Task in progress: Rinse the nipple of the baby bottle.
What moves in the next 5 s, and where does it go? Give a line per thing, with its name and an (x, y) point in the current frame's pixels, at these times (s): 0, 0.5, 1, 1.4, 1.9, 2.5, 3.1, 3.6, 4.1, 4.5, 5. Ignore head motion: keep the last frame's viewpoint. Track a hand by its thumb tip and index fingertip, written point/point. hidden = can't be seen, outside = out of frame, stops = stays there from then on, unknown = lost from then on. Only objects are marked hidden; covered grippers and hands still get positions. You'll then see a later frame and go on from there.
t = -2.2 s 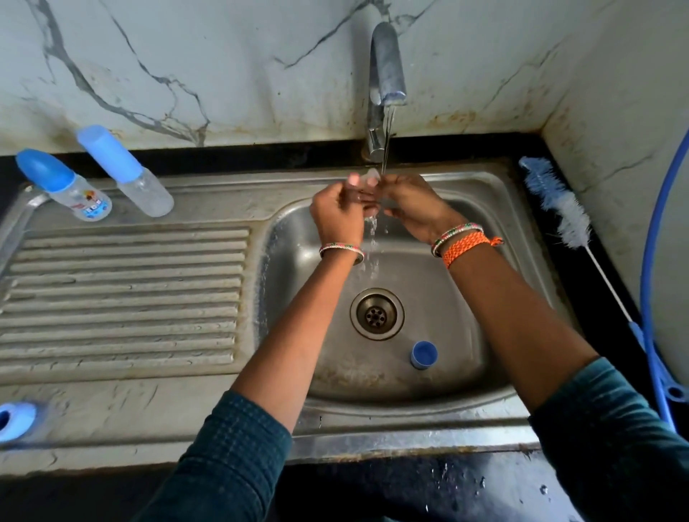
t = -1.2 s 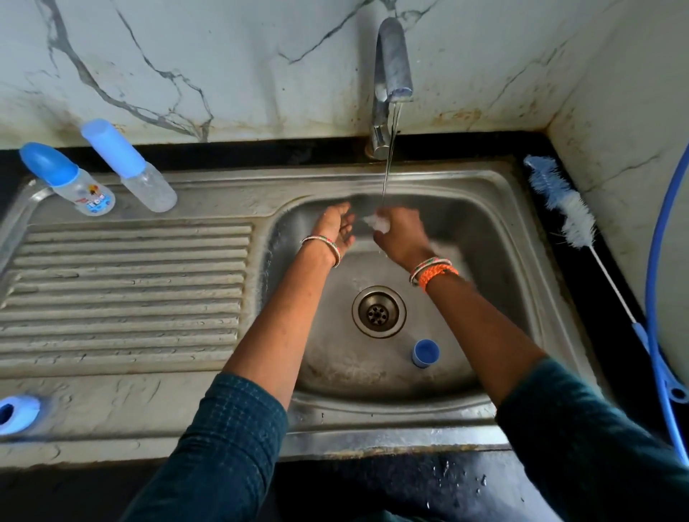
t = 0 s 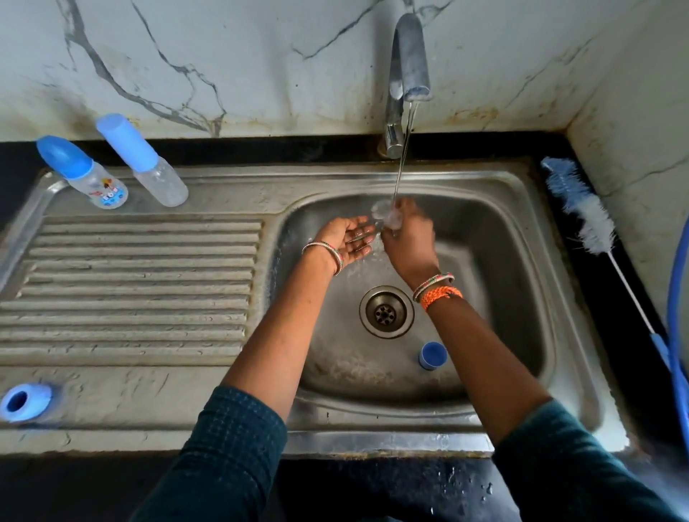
clear silicone nipple: (385, 213) (389, 211) (386, 203) (391, 201) (395, 196) hidden hidden (384, 206) hidden hidden hidden
left hand: (354, 229)/(369, 223) (373, 216)/(382, 213) (376, 197)/(381, 205) (382, 190)/(390, 206) (383, 182)/(391, 214) (375, 193)/(394, 208) (390, 197)/(403, 212) (376, 230)/(378, 215) (374, 235)/(382, 229) (375, 268)/(387, 264) (386, 293)/(392, 296)
right hand: (388, 228)/(393, 207) (384, 214)/(395, 199) (383, 209)/(387, 208) (379, 190)/(387, 210) (383, 191)/(401, 178) (377, 189)/(387, 198) (389, 177)/(397, 204) (394, 194)/(385, 197) (376, 237)/(366, 229) (436, 287)/(430, 283) (431, 338)/(440, 323)

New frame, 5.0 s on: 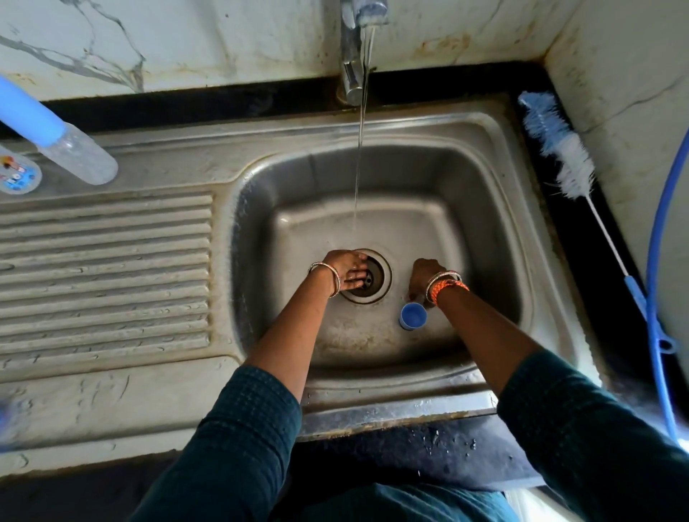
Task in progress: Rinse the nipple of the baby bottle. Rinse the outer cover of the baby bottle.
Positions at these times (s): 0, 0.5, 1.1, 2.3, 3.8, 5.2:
clear silicone nipple: hidden (346, 193) (356, 171) (274, 319) (44, 420) (44, 420)
wide blue bottle cover: (412, 316) (412, 316) (412, 316) (412, 316) (410, 313) (359, 127)
left hand: (360, 258)/(368, 261) (343, 200)/(349, 197) (321, 196)/(328, 186) (171, 307)/(187, 273) (347, 273)/(360, 269) (334, 124)/(364, 148)
right hand: (410, 299)/(418, 283) (346, 189)/(344, 183) (354, 189)/(362, 157) (283, 315)/(281, 298) (408, 306)/(415, 293) (345, 76)/(354, 106)

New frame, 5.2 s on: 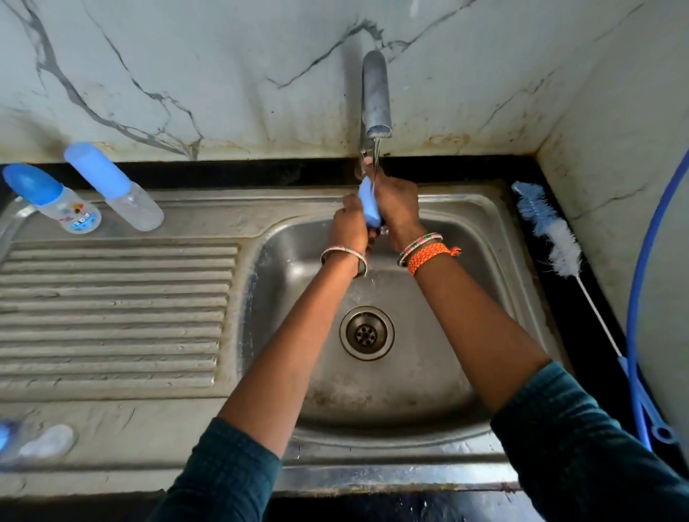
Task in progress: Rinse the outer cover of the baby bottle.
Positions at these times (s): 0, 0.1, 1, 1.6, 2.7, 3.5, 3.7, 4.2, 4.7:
wide blue bottle cover: (369, 202) (371, 208) (359, 196) (365, 213) (365, 198) (359, 224) (346, 212) (366, 224) (362, 214)
left hand: (348, 198)/(371, 220) (347, 202)/(375, 228) (354, 205)/(375, 214) (358, 199)/(363, 201) (354, 201)/(362, 198) (346, 219)/(352, 228) (336, 221)/(343, 224) (350, 216)/(358, 219) (345, 200)/(371, 214)
right hand: (360, 163)/(366, 187) (364, 165)/(367, 193) (335, 197)/(359, 180) (362, 227)/(358, 206) (362, 224)/(359, 214) (360, 192)/(367, 192) (348, 227)/(353, 192) (377, 221)/(383, 192) (358, 218)/(371, 212)

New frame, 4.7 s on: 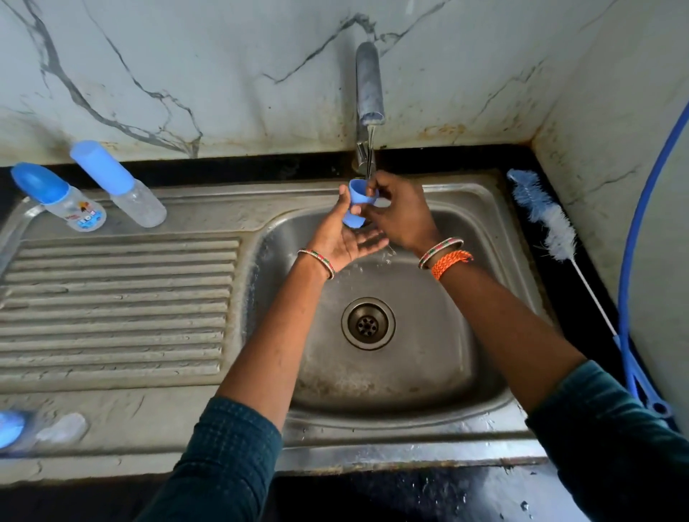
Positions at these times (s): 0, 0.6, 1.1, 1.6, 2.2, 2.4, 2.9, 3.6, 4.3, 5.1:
wide blue bottle cover: (358, 201) (348, 197) (352, 205) (355, 222) (364, 198) (350, 204) (361, 211) (360, 197) (356, 215) (366, 204)
left hand: (343, 191)/(369, 204) (341, 196)/(353, 198) (342, 208)/(364, 204) (323, 237)/(335, 233) (337, 227)/(351, 228) (333, 197)/(355, 210) (351, 203)/(363, 210) (378, 192)/(351, 185) (354, 208)/(351, 201) (348, 219)/(359, 218)
right hand: (355, 208)/(368, 201) (349, 233)/(342, 218) (348, 224)/(352, 211) (349, 232)/(354, 211) (371, 188)/(346, 207) (361, 185)/(347, 210) (357, 180)/(356, 206) (367, 192)/(353, 198) (364, 231)/(361, 220) (357, 217)/(373, 181)

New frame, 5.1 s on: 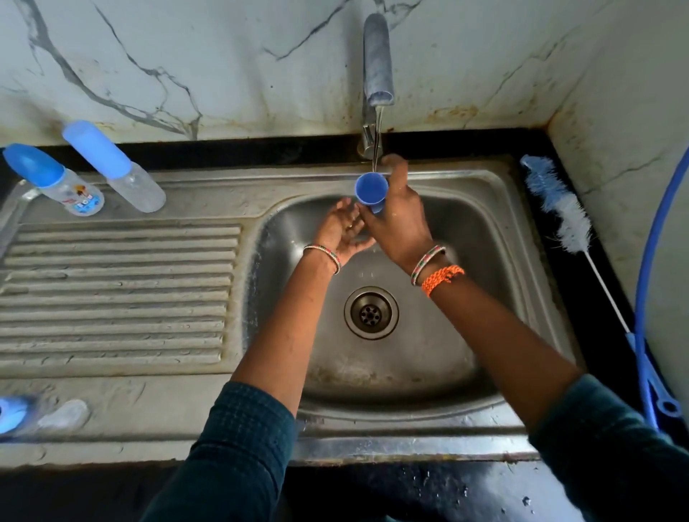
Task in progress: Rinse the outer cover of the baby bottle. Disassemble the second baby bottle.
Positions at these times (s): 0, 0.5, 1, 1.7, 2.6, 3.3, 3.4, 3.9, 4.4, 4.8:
wide blue bottle cover: (371, 192) (361, 208) (355, 204) (366, 235) (358, 246) (132, 393) (119, 403) (128, 410) stops
left hand: (352, 206)/(364, 205) (334, 225)/(345, 218) (337, 226)/(351, 224) (332, 245)/(347, 243) (344, 232)/(344, 229) (110, 359)/(117, 357) (91, 381)/(99, 375) (142, 303)/(143, 307) (382, 210)/(380, 201) (388, 214)/(390, 209)
right hand: (362, 205)/(379, 166) (353, 220)/(360, 200) (357, 188)/(348, 207) (357, 237)/(365, 220) (345, 222)/(347, 229) (115, 382)/(147, 392) (101, 396)/(133, 397) (195, 325)/(216, 330) (366, 139)/(373, 140) (369, 133)/(376, 141)

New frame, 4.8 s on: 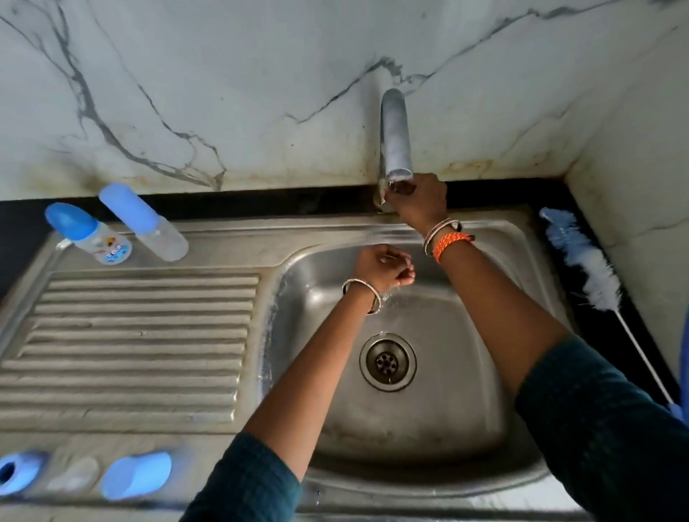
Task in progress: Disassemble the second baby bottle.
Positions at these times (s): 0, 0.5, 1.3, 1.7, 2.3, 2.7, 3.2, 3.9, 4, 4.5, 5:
clear baby bottle with light blue collar: (162, 238) (162, 238) (166, 239) (189, 241) (276, 281) (350, 303) (344, 270) (352, 359) (352, 360) (371, 310) (377, 276)
narrow blue bottle cover: (126, 205) (126, 205) (117, 207) (129, 214) (272, 279) (401, 339) (412, 355) (438, 379) (438, 388) (449, 442) (449, 442)
left hand: (405, 267)/(407, 263) (362, 366)/(361, 327) (134, 237)/(97, 204) (149, 233)/(132, 206) (272, 313)/(252, 262) (373, 353)/(370, 305) (363, 332)/(384, 301) (374, 374)/(371, 340) (375, 371)/(374, 342) (384, 349)/(362, 281) (359, 317)/(357, 292)
right hand: (385, 190)/(392, 197) (382, 377)/(389, 357) (130, 237)/(128, 197) (119, 210)/(117, 201) (218, 272)/(276, 276) (378, 344)/(387, 322) (387, 327)/(418, 330) (429, 397)/(434, 367) (438, 406)/(434, 376) (389, 346)/(399, 337) (392, 257)/(398, 278)

